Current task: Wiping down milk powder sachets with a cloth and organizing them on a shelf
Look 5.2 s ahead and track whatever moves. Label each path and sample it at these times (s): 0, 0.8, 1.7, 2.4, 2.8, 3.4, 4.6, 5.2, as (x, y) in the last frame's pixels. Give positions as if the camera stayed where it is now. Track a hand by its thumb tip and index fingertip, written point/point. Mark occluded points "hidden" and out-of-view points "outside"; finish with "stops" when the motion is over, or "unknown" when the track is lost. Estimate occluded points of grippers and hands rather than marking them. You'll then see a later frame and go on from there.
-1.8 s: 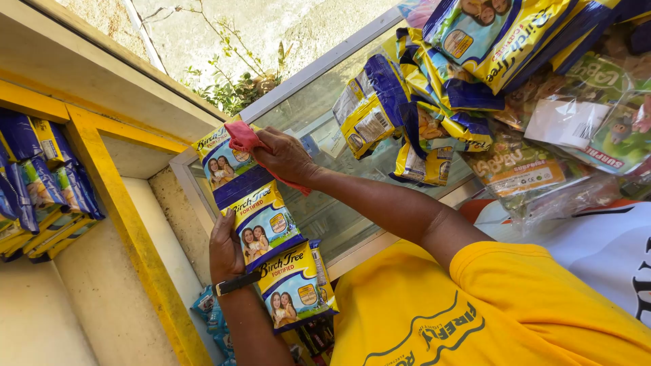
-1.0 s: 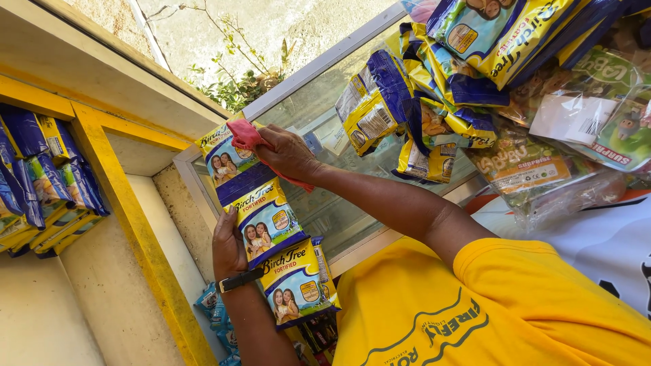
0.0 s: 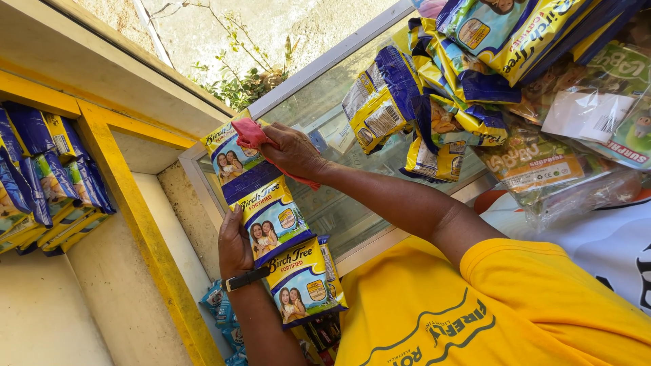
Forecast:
strip of Birch Tree milk sachets: (271, 222) (271, 220) (274, 224) (273, 220) (271, 220) (268, 218) (265, 200) (274, 218)
pink cloth: (252, 135) (251, 135) (239, 194) (231, 183) (227, 171) (223, 119) (288, 137) (293, 133)
left hand: (238, 209)/(246, 202) (239, 209)/(246, 201) (251, 205)/(241, 187) (251, 207)/(242, 190) (250, 208)/(244, 195) (253, 208)/(245, 196) (230, 137)/(232, 135) (261, 230)/(266, 220)
right hand: (259, 143)/(256, 142) (260, 144)/(254, 139) (256, 203)/(236, 196) (249, 192)/(228, 189) (244, 178)/(231, 176) (232, 136)/(220, 122) (288, 143)/(286, 145) (293, 137)/(288, 133)

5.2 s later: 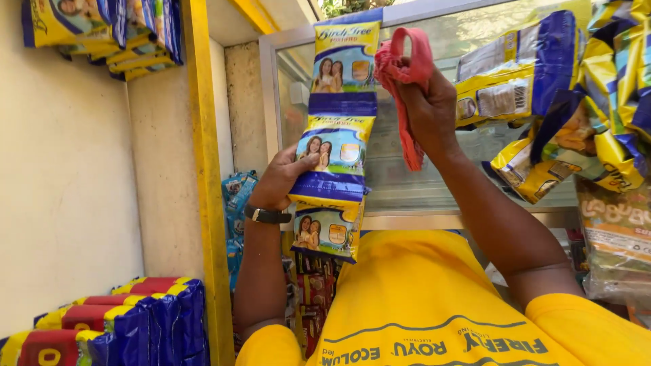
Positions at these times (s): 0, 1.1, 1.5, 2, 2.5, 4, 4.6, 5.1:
pink cloth: (403, 71) (301, 56) (315, 3) (312, 78) (309, 84) (309, 44) (355, 82) (385, 75)
left hand: (318, 156)/(323, 148) (312, 153)/(322, 146) (311, 153)/(322, 145) (313, 158)/(322, 153) (311, 158)/(320, 148) (309, 154)/(317, 151) (293, 103)/(305, 109) (334, 46)/(311, 67)
right hand: (399, 76)/(397, 69) (313, 60)/(302, 57) (316, 5)/(324, 4) (311, 101)/(298, 76) (314, 107)/(294, 85) (310, 63)/(301, 37) (355, 96)/(350, 80) (383, 68)/(376, 58)

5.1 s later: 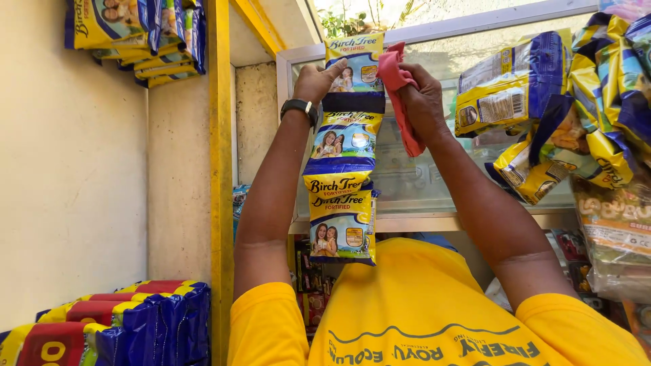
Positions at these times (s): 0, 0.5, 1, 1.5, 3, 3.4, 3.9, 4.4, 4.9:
strip of Birch Tree milk sachets: (344, 142) (349, 134) (348, 135) (340, 169) (335, 160) (338, 157) (337, 155) (334, 150) (340, 163)
pink cloth: (396, 83) (406, 74) (415, 73) (322, 133) (342, 41) (354, 95) (364, 75) (385, 86) (320, 115)
left hand: (348, 59)/(325, 78) (354, 46)/(349, 52) (342, 128)/(341, 129) (331, 159)/(336, 150) (332, 158)/(335, 150) (329, 156)/(333, 151) (329, 154)/(334, 151) (319, 140)/(326, 131) (339, 147)/(337, 127)
right hand: (394, 77)/(388, 68) (401, 66)/(398, 63) (414, 60)/(413, 63) (331, 141)/(322, 134) (334, 58)/(332, 37) (350, 117)/(341, 91) (358, 97)/(355, 68) (377, 77)/(373, 68) (327, 129)/(311, 120)

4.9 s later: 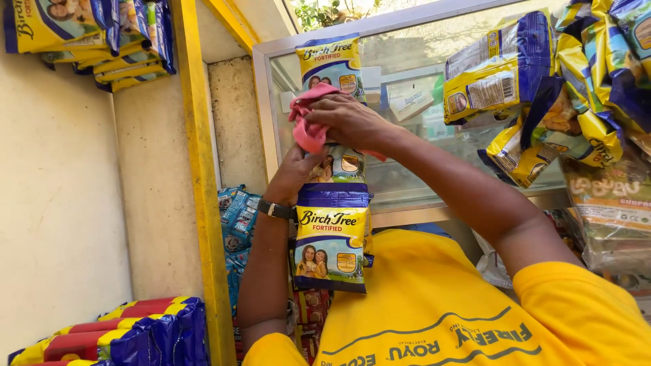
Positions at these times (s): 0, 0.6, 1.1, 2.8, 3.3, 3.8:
strip of Birch Tree milk sachets: (336, 167) (334, 155) (331, 155) (312, 116) (315, 80) (318, 56)
pink cloth: (310, 117) (350, 65) (306, 62) (397, 85) (318, 184) hidden
left hand: (334, 151)/(329, 129) (323, 115)/(325, 122) (330, 119)/(324, 112) (239, 36)/(225, 6) unknown
right hand: (319, 132)/(301, 123) (351, 83)/(344, 60) (299, 80)/(293, 62) (386, 58)/(370, 68) (316, 179)/(295, 176) (293, 36)/(297, 43)

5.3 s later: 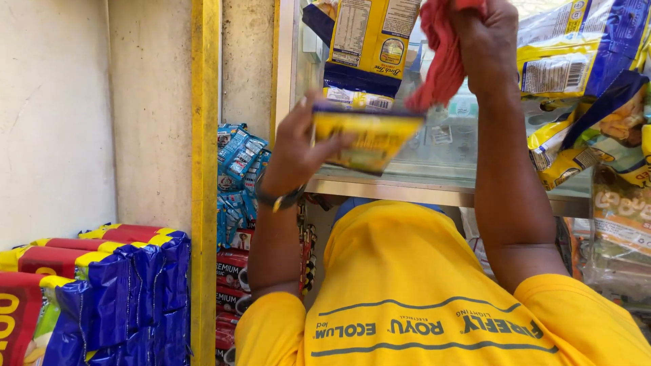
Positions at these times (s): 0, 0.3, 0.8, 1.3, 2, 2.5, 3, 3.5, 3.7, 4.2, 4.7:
strip of Birch Tree milk sachets: (364, 66) (355, 86) (351, 113) (329, 109) (324, 149) (310, 114) (315, 90) (315, 109) (329, 83) (339, 73) (326, 100)
pink cloth: (441, 51) (394, 91) (332, 64) (325, 80) (313, 106) (302, 72) (287, 136) (294, 101) (282, 133) (295, 119) (335, 55)
left hand: (351, 139)/(343, 122) (313, 195)/(315, 182) (314, 198)/(317, 187) (300, 179)/(300, 167) (316, 216)/(301, 199) (299, 153)/(260, 143) (288, 165)/(273, 151) (293, 161)/(277, 149) (298, 161)/(282, 148) stops
right hand: (453, 6)/(465, 24) (402, 77)/(377, 83) (325, 76)/(338, 65) unknown

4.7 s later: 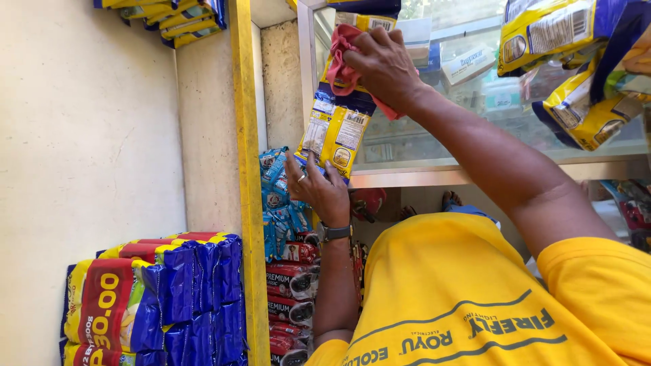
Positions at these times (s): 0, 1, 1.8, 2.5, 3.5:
strip of Birch Tree milk sachets: (344, 102) (377, 41) (371, 35) (354, 32) (329, 108)
pink cloth: (346, 61) (351, 75) (358, 66) (349, 60) (323, 70)
left hand: (326, 161)/(310, 150) (355, 108)/(327, 92) (333, 100)/(322, 84) (330, 96)/(315, 83) (378, 104)/(374, 85)
right hand: (343, 68)/(348, 56) (347, 96)/(346, 65) (349, 78)/(347, 77) (349, 99)/(341, 71) (328, 64)/(325, 60)

